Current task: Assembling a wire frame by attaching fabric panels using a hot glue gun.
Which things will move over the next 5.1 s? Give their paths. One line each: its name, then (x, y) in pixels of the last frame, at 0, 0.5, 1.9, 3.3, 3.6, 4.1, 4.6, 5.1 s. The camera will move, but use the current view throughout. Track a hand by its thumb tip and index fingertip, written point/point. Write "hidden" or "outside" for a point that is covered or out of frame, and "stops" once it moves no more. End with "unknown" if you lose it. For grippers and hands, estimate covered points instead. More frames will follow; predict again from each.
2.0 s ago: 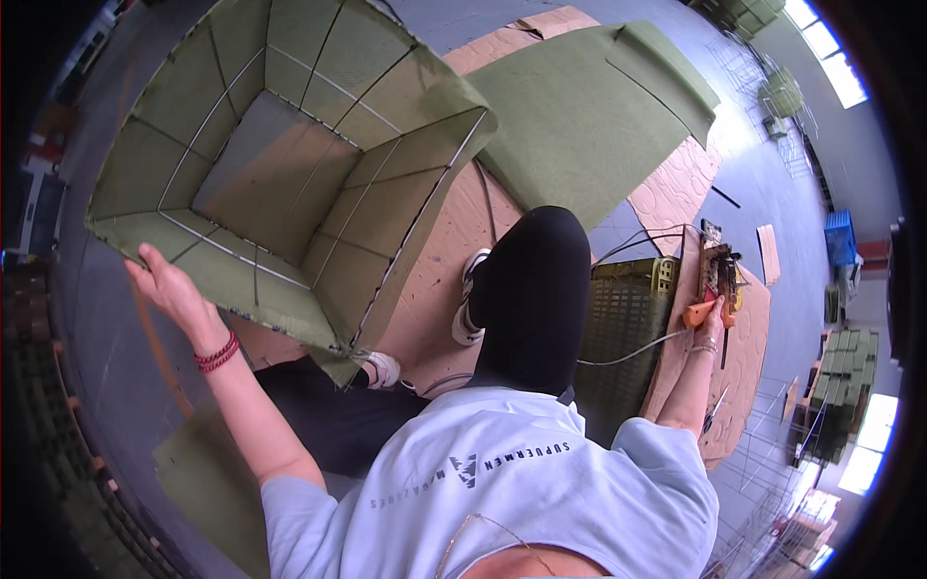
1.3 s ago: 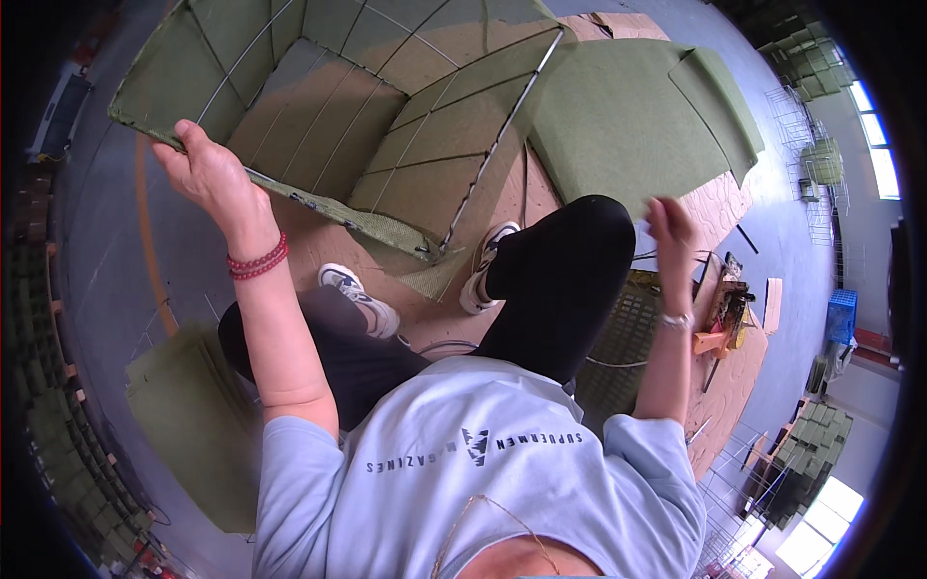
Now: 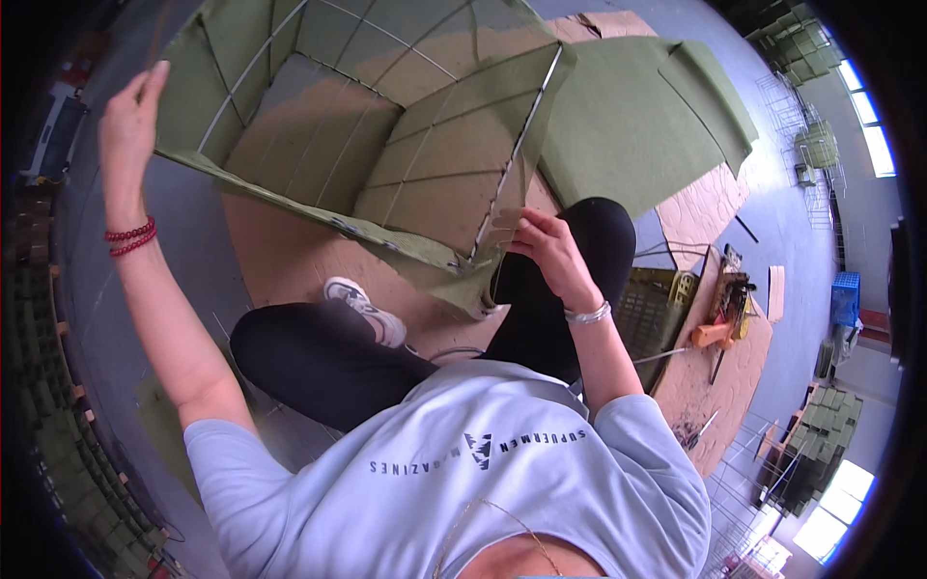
wire frame covered in green fabric: (348, 127) (340, 134) (338, 143) (346, 134) (348, 129) (336, 124) (332, 116) (331, 109)
left hand: (157, 69)/(149, 78) (149, 65)/(142, 74) (149, 65)/(151, 91) (151, 70)/(144, 62) (258, 134)/(249, 103) (400, 274)/(411, 256) (419, 279)/(423, 258) (403, 269)/(402, 254)
right hand: (517, 224)/(502, 223) (471, 299)/(464, 278) (464, 281)/(463, 271) (429, 255)/(423, 247) (422, 253)/(417, 245) (407, 251)/(404, 235) (401, 240)/(395, 234) (373, 212)/(371, 203)

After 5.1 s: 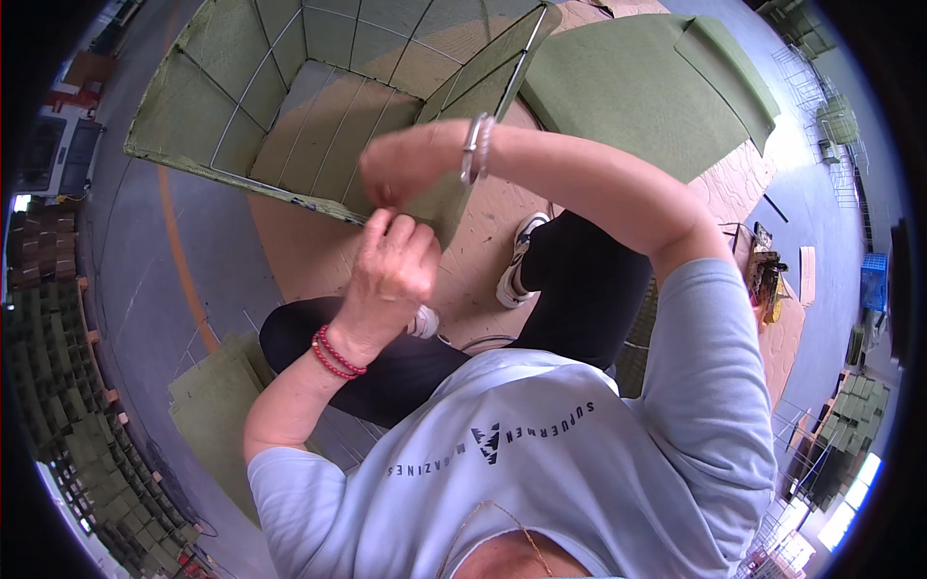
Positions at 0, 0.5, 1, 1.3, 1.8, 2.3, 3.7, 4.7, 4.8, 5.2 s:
wire frame covered in green fabric: (336, 109) (275, 100) (245, 98) (242, 104) (259, 146) (266, 159) (247, 189) (286, 174) (283, 169) (275, 159)
left hand: (423, 261)/(421, 246) (299, 211)/(292, 199) (277, 205)/(252, 176) (272, 188)/(262, 182) (272, 254)/(269, 254) (282, 265)/(268, 254) (228, 249)/(222, 242) (357, 214)/(340, 206) (351, 215)/(336, 210) (360, 213)/(355, 202)
right hand: (389, 207)/(387, 198) (359, 191)/(314, 177) (286, 169)/(286, 160) (283, 177)/(286, 161) (288, 260)/(295, 235) (304, 262)/(273, 238) (281, 269)/(313, 219) (380, 207)/(377, 195) (382, 212)/(376, 198) (372, 218)/(387, 199)

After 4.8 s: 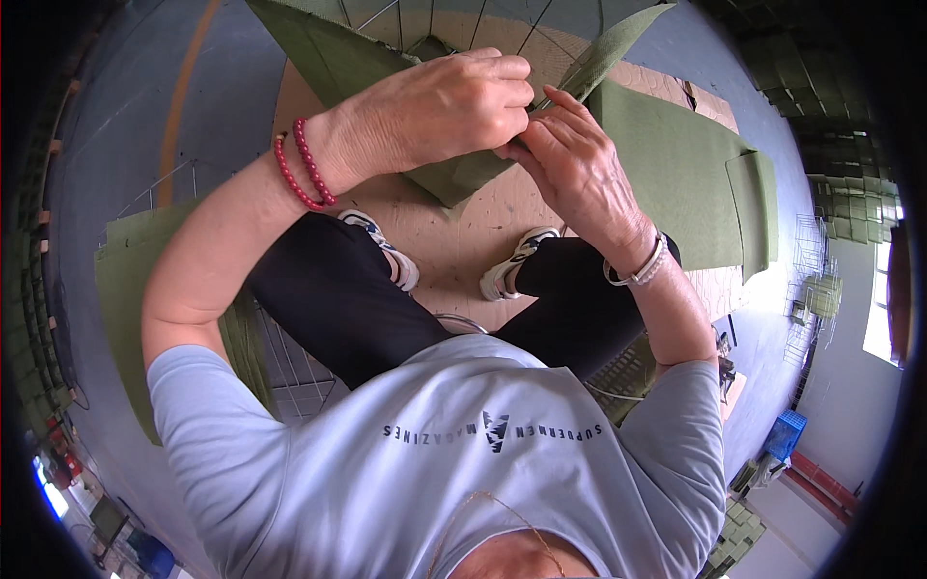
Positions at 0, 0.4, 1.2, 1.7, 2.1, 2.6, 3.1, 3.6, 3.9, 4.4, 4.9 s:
wire frame covered in green fabric: (456, 46) (453, 32) (459, 42) (462, 46) (465, 39) (470, 33) (460, 21) (484, 18) (476, 16) (478, 15) (485, 22)
left hand: (494, 136)/(492, 122) (504, 140)/(504, 127) (495, 136)/(498, 119) (507, 80)/(521, 60) (498, 146)/(500, 129) (429, 106)/(446, 59) (511, 171)/(483, 115) outside (471, 132)/(467, 65) (489, 146)/(499, 71) (508, 159)/(486, 104)
right hand: (513, 152)/(522, 138) (509, 152)/(532, 145) (524, 157)/(526, 143) (520, 143)/(538, 123) (513, 151)/(530, 150) (498, 171)/(507, 124) (536, 150)/(547, 145) (522, 129)/(536, 96) (504, 124)/(511, 106) (504, 116)/(518, 98) (524, 140)/(558, 147)

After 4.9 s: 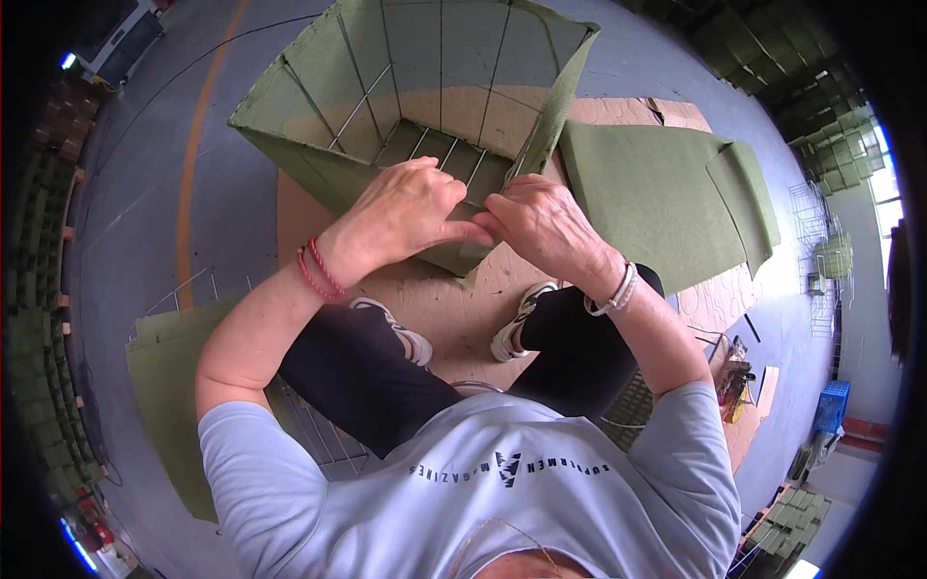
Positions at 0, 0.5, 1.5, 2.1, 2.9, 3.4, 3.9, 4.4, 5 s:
wire frame covered in green fabric: (427, 123) (432, 115) (408, 147) (381, 151) (386, 154) (396, 139) (399, 138) (399, 129) (397, 139)
left hand: (472, 241)/(445, 196) (491, 244)/(473, 207) (395, 255)/(362, 222) (371, 181)/(369, 197) (371, 214)/(367, 190) (376, 198)/(368, 196) (386, 175)/(351, 203) (385, 207)/(390, 180) (401, 193)/(400, 170)
right hand: (482, 221)/(513, 220) (490, 228)/(511, 218) (491, 127)/(497, 122) (407, 162)/(417, 156) (398, 195)/(412, 184) (480, 132)/(473, 108) (445, 145)/(479, 149) (408, 199)/(407, 182) (473, 133)/(472, 126)

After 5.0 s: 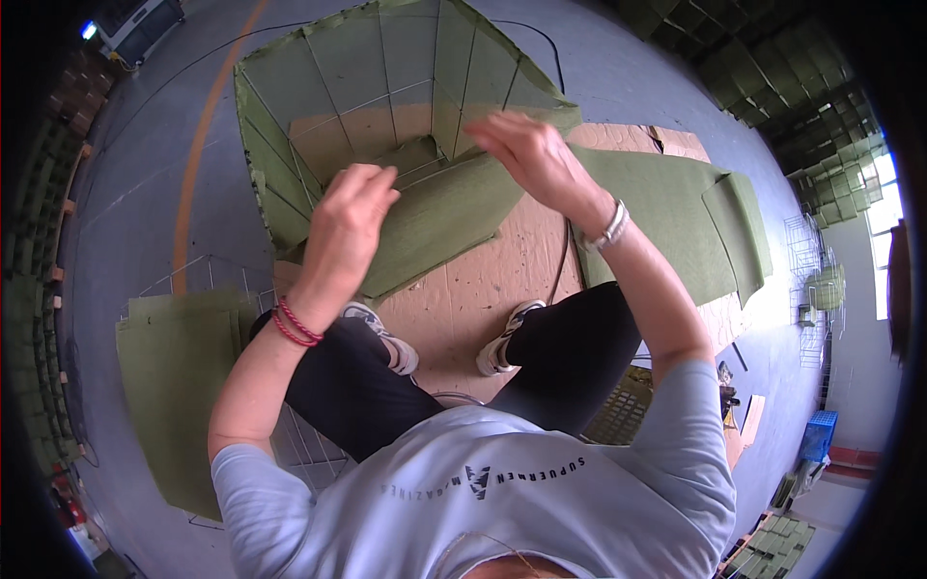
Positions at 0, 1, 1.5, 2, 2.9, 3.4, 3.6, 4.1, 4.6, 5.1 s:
wire frame covered in green fabric: (398, 148) (400, 148) (398, 144) (399, 145) (400, 148) (392, 151) (386, 148) (382, 154) (392, 159) (390, 166)
left hand: (398, 200)/(399, 177) (442, 178)/(436, 171) (442, 172)/(433, 176) (445, 172)/(433, 174) (397, 199)/(388, 188) (385, 187)/(379, 190) (396, 222)/(376, 196) (340, 227)/(332, 226) (293, 219)/(279, 213) (294, 252)/(292, 224)
right hand: (471, 146)/(471, 140) (461, 177)/(467, 167) (459, 163)/(467, 163) (483, 168)/(485, 157) (504, 156)/(502, 145) (402, 199)/(403, 190) (394, 190)/(413, 191) (377, 186)/(425, 184) (426, 172)/(471, 173) (464, 175)/(466, 148)

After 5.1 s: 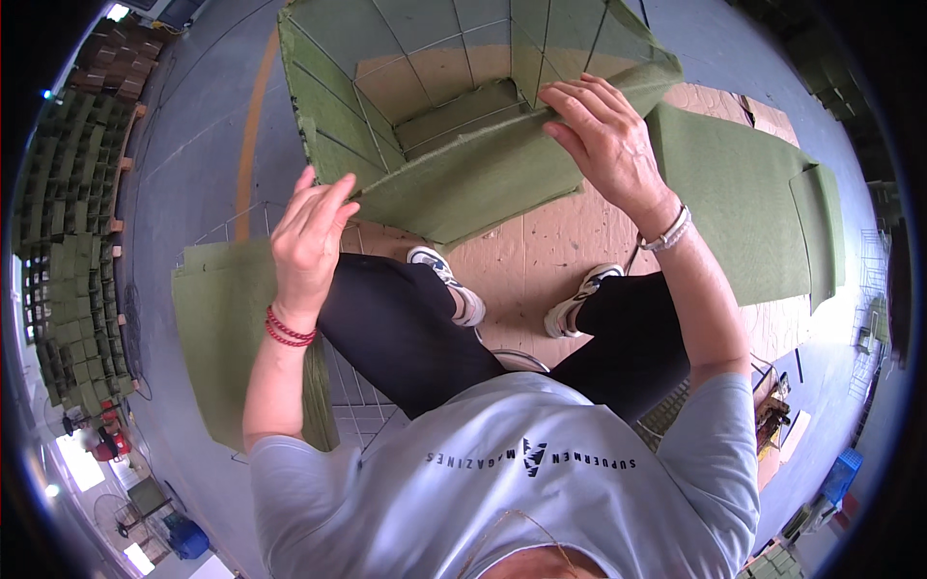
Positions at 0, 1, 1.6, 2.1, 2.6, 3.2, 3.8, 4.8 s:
wire frame covered in green fabric: (461, 109) (448, 116) (479, 255) (481, 259) (480, 260) (491, 250) (493, 229) (493, 251)
left hand: (350, 201)/(346, 171) (341, 221)/(339, 208) (416, 429)/(382, 388) (425, 396)/(421, 391) (413, 395)/(415, 391) (430, 390)/(420, 380) (415, 370)/(397, 349) (446, 405)/(423, 379)
right hand: (547, 125)/(550, 93) (535, 133)/(552, 94) (596, 331)/(624, 264) (596, 338)/(622, 269) (596, 334)/(621, 266) (590, 322)/(617, 257) (578, 290)/(606, 224) (589, 323)/(616, 255)

